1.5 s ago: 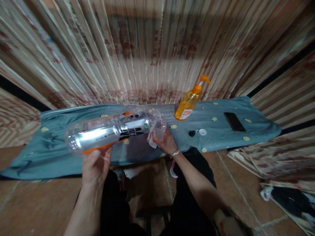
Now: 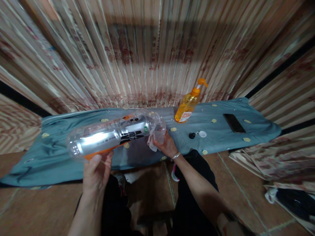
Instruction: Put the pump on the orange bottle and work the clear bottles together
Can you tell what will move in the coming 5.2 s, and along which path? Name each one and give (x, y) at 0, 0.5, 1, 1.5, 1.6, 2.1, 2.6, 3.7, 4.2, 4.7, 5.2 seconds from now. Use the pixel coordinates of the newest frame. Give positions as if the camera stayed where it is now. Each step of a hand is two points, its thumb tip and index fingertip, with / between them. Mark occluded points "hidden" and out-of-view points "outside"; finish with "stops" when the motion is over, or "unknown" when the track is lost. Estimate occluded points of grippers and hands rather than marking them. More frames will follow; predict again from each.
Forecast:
left hand: (101, 153)/(98, 147) (101, 152)/(97, 147) (102, 152)/(96, 143) (102, 151)/(97, 146) (102, 151)/(97, 145) (102, 151)/(97, 144) (102, 153)/(99, 149) (110, 152)/(99, 153) (111, 150)/(99, 144) (111, 150)/(99, 143) (110, 149)/(97, 138)

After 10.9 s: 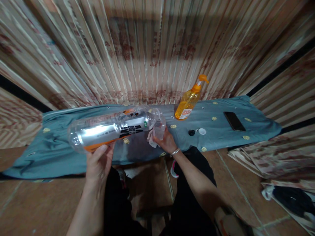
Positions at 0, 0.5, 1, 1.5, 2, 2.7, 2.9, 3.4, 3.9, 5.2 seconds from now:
left hand: (109, 143)/(101, 137) (109, 143)/(102, 137) (110, 143)/(102, 134) (109, 143)/(100, 134) (109, 142)/(101, 132) (107, 143)/(100, 137) (105, 144)/(98, 133) (103, 146)/(95, 137) (105, 145)/(95, 134) (105, 144)/(95, 133)

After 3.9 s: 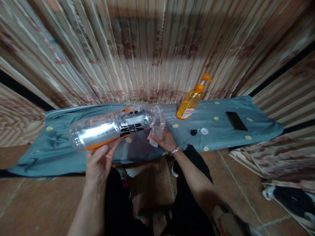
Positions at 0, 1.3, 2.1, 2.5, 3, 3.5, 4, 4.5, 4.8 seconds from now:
left hand: (109, 144)/(99, 133) (109, 142)/(100, 132) (107, 142)/(100, 134) (107, 142)/(99, 133) (108, 142)/(101, 133) (108, 143)/(100, 133) (108, 143)/(100, 136) (108, 144)/(100, 139) (107, 144)/(100, 141)

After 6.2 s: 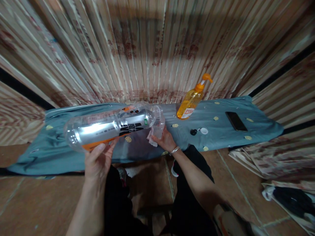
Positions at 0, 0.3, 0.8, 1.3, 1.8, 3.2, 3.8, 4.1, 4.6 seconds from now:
left hand: (107, 142)/(100, 136) (107, 142)/(98, 131) (107, 142)/(100, 135) (107, 142)/(98, 135) (106, 141)/(99, 138) (106, 140)/(97, 134) (106, 141)/(96, 132) (105, 141)/(93, 131) (105, 142)/(96, 135)

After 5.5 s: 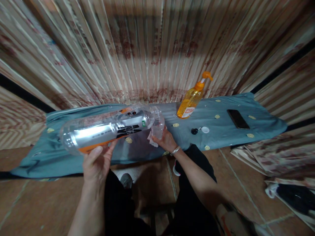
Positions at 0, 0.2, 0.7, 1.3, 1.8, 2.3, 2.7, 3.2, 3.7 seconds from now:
left hand: (104, 144)/(95, 135) (104, 145)/(97, 139) (105, 145)/(96, 139) (105, 144)/(95, 135) (105, 145)/(94, 136) (105, 146)/(98, 143) (105, 147)/(96, 142) (106, 148)/(97, 145) (107, 149)/(98, 145)

